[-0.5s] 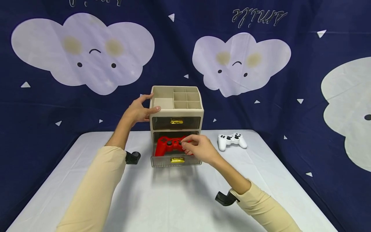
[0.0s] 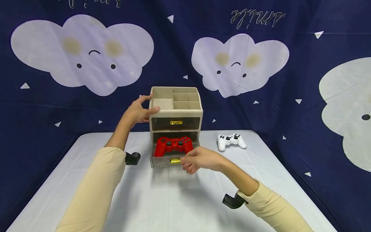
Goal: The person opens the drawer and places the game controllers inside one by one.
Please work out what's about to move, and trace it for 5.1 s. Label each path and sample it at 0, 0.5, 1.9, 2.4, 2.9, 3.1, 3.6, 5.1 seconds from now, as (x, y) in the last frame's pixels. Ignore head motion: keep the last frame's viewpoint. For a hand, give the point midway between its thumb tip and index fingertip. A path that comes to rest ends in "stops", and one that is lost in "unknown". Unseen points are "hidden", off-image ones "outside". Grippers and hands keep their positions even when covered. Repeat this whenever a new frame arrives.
translucent drawer with gold handle: (176, 158) (176, 158) (175, 147) (175, 140) stops
right hand: (181, 164) (181, 169) (178, 150) (177, 141) (177, 138) (178, 138) (178, 139) (177, 153)

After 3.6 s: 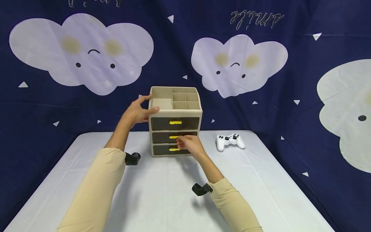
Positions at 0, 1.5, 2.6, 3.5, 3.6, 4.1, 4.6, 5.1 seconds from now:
translucent drawer with gold handle: (174, 150) (174, 151) (175, 157) (174, 165) stops
right hand: (178, 139) (176, 152) (177, 161) (178, 172) (178, 174) (178, 176) (186, 164) (207, 138)

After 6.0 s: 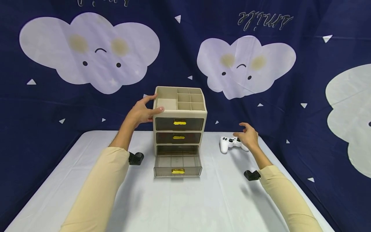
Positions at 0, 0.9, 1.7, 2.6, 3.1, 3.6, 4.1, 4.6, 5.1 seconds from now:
white game controller: (234, 142) (234, 142) (234, 142) (233, 146) (232, 147) (231, 148) (231, 147) (231, 141) (226, 140)
right hand: (238, 129) (241, 135) (240, 138) (239, 142) (238, 144) (236, 147) (235, 147) (235, 142) (231, 140)

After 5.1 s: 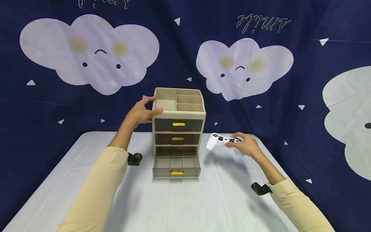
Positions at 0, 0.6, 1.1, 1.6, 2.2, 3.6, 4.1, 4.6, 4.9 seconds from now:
white game controller: (225, 140) (213, 145) (199, 148) (184, 150) (177, 153) (175, 157) stops
right hand: (229, 141) (217, 145) (203, 148) (189, 149) (181, 152) (179, 157) stops

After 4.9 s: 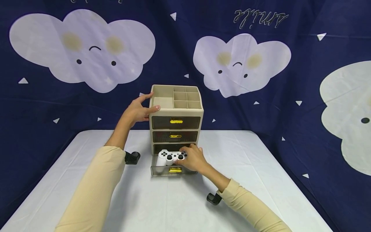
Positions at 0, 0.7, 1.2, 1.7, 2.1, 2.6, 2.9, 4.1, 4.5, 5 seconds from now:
translucent drawer with gold handle: (175, 168) (175, 168) (175, 168) (175, 168) (175, 168) (175, 168) (174, 168) (175, 163) (175, 159) (175, 153)
right hand: (178, 157) (178, 157) (178, 156) (178, 152) (179, 164) (181, 175) (178, 176) (178, 167) (177, 162) (177, 156)

